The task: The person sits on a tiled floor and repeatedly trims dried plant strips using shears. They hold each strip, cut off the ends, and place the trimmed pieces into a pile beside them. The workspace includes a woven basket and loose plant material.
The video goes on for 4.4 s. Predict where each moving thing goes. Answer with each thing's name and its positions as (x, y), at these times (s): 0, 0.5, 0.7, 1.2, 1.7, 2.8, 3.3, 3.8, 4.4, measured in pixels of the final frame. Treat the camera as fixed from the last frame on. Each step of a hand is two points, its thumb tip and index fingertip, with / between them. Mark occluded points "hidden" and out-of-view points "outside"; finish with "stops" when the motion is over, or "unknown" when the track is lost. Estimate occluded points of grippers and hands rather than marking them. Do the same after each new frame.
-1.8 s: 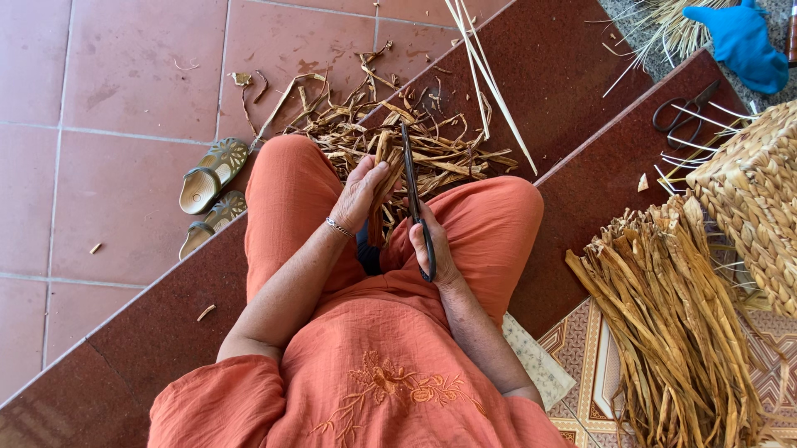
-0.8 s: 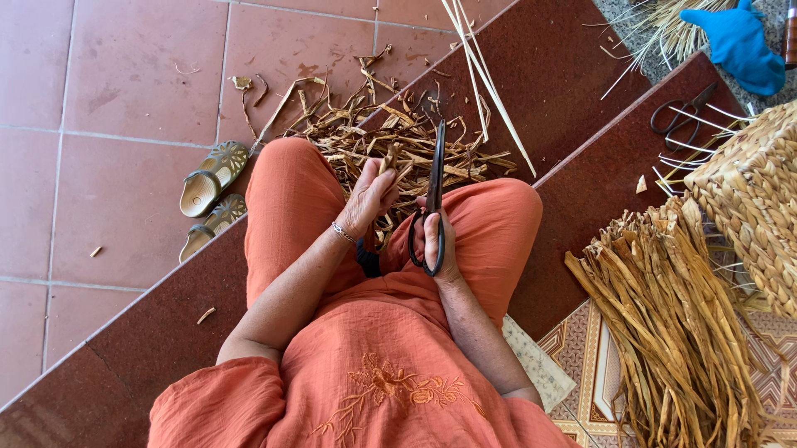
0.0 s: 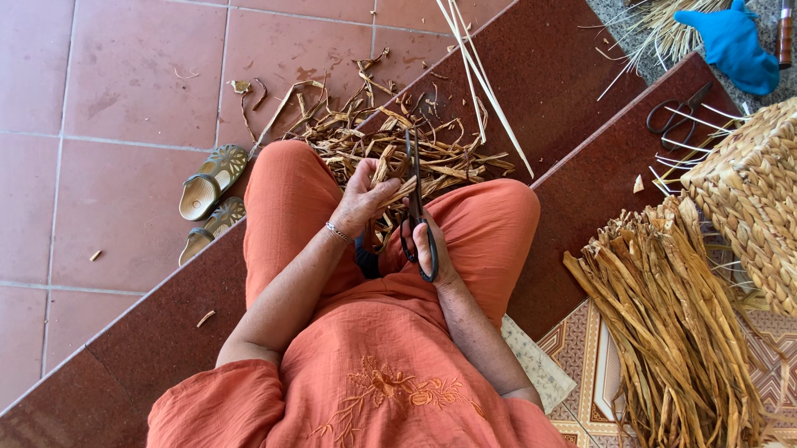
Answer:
large black shears: (415, 207) (413, 206) (411, 206) (415, 208) (538, 210) (534, 259) stops
bunch of dried plant strips: (381, 203) (383, 202) (384, 203) (386, 204) (352, 171) (447, 222) (628, 305) hidden hidden
left hand: (395, 178)/(389, 173) (389, 172)/(395, 177) (395, 178)/(398, 175) (397, 178)/(400, 182) (372, 151)/(367, 136) (467, 229)/(459, 206) (481, 240)/(495, 180) (395, 181)/(394, 159) (402, 188)/(403, 161)
right hand: (424, 223)/(406, 199) (423, 228)/(405, 199) (421, 227)/(405, 202) (414, 225)/(406, 208) (527, 227)/(514, 212) (423, 255)/(446, 226) (680, 346)/(662, 337) unknown

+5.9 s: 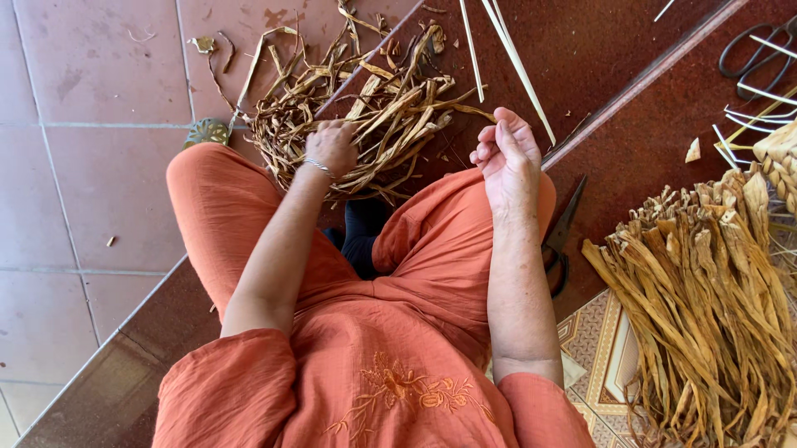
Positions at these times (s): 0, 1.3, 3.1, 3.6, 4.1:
large black shears: (558, 236) (558, 236) hidden hidden (388, 144)
bunch of dried plant strips: hidden (394, 129) (323, 210) (287, 153) (300, 167)
left hand: (355, 150)/(355, 134) (407, 132)/(413, 133) (368, 223)/(370, 198) (288, 88)/(293, 93) (310, 115)/(313, 114)
right hand: (504, 120)/(500, 113) (458, 122)/(453, 115) unknown

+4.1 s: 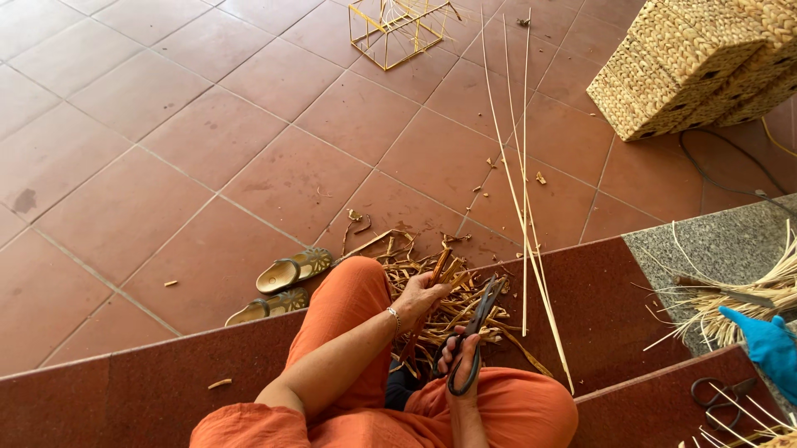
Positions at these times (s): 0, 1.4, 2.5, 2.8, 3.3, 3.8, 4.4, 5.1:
large black shears: (472, 332) (467, 340) (464, 344) (472, 347) (467, 348) (471, 349) (562, 395) outside
bunch of dried plant strips: (420, 311) (429, 324) (424, 330) (428, 331) (429, 328) (430, 329) stops
left hand: (449, 287)/(448, 288) (453, 310)/(451, 305) (455, 317)/(455, 315) (451, 307)/(455, 313) (450, 306)/(451, 310) (456, 321)/(454, 325) (446, 313)/(455, 308) (453, 313)/(455, 320)
right hand: (478, 330)/(456, 323) (462, 349)/(450, 341) (462, 359)/(453, 343) (465, 358)/(456, 347) (468, 362)/(456, 340) (466, 360)/(463, 343) (550, 409)/(535, 390) outside

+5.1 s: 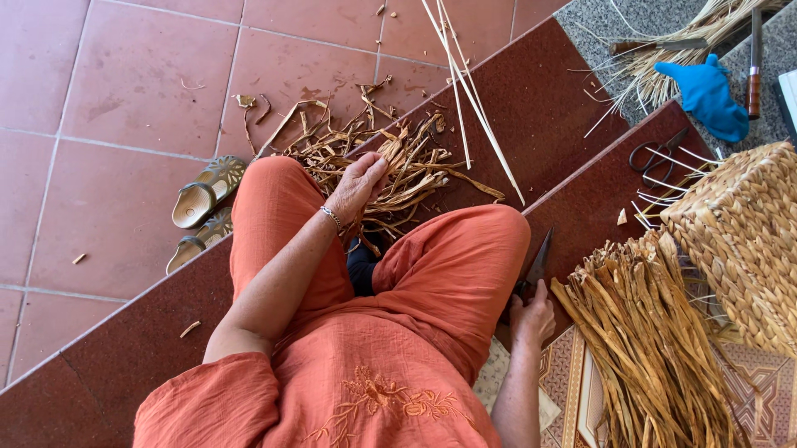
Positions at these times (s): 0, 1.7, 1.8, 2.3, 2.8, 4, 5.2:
large black shears: (529, 281) (533, 279) (533, 279) (533, 279) (533, 279) (568, 276) (447, 189)
bunch of dried plant strips: (370, 180) (238, 98) (209, 115) (295, 183) (327, 165) (364, 114) (378, 145)
left hand: (385, 161)/(391, 167) outside outside (89, 169)/(25, 166) (379, 152)/(381, 144) (394, 105)/(396, 112) (409, 140)/(411, 145)
right hand: (513, 295)/(543, 276) (397, 178)/(385, 170) (398, 179)/(389, 168) (394, 168)/(397, 163) (400, 153)/(408, 135) (556, 292)/(549, 272) (456, 204)/(428, 181)

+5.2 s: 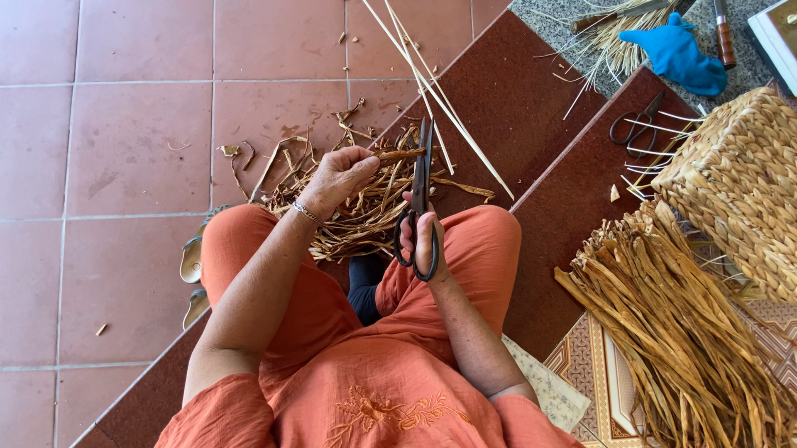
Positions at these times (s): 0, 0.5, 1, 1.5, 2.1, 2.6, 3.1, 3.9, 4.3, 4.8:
large black shears: (420, 202) (401, 225) (425, 214) (563, 257) (518, 277) stops
bunch of dried plant strips: (346, 172) (345, 163) (348, 184) (334, 149) (381, 128) (452, 202) (652, 284) hidden hidden hidden
left hand: (374, 161)/(378, 164) (361, 151)/(368, 155) (373, 171)/(379, 175) (345, 151)/(357, 141) (388, 136)/(392, 116) (451, 215)/(463, 199) (383, 191)/(387, 174) (369, 190)/(368, 181) (370, 197)/(369, 192) (390, 227)/(377, 210)
right hand: (433, 214)/(405, 195) (434, 234)/(386, 222) (446, 225)/(411, 212) (539, 254)/(561, 251) (510, 301)/(528, 283) (414, 219)/(429, 200) (718, 311)/(705, 302) (788, 427)/(776, 419) (760, 399)/(763, 421) (617, 235)/(612, 229)

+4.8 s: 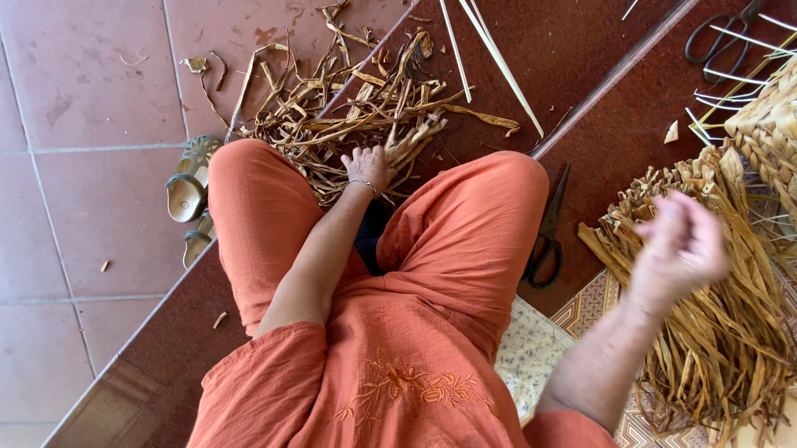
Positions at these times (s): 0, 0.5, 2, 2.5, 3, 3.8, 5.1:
bunch of dried plant strips: (392, 149) (384, 157) (400, 179) (400, 177) (477, 138) (392, 185) (354, 166)
left hand: (398, 170)/(383, 148) (397, 152)/(394, 151) (393, 182)/(397, 170) (390, 180)/(395, 168) (343, 153)/(341, 136) (337, 103)/(356, 105) outside
right hand: (672, 205)/(668, 197) (424, 146)/(417, 141) (444, 141)/(431, 138) (452, 147)/(440, 137) (574, 120)/(564, 108) (449, 236)/(441, 241) (367, 286)/(351, 245)

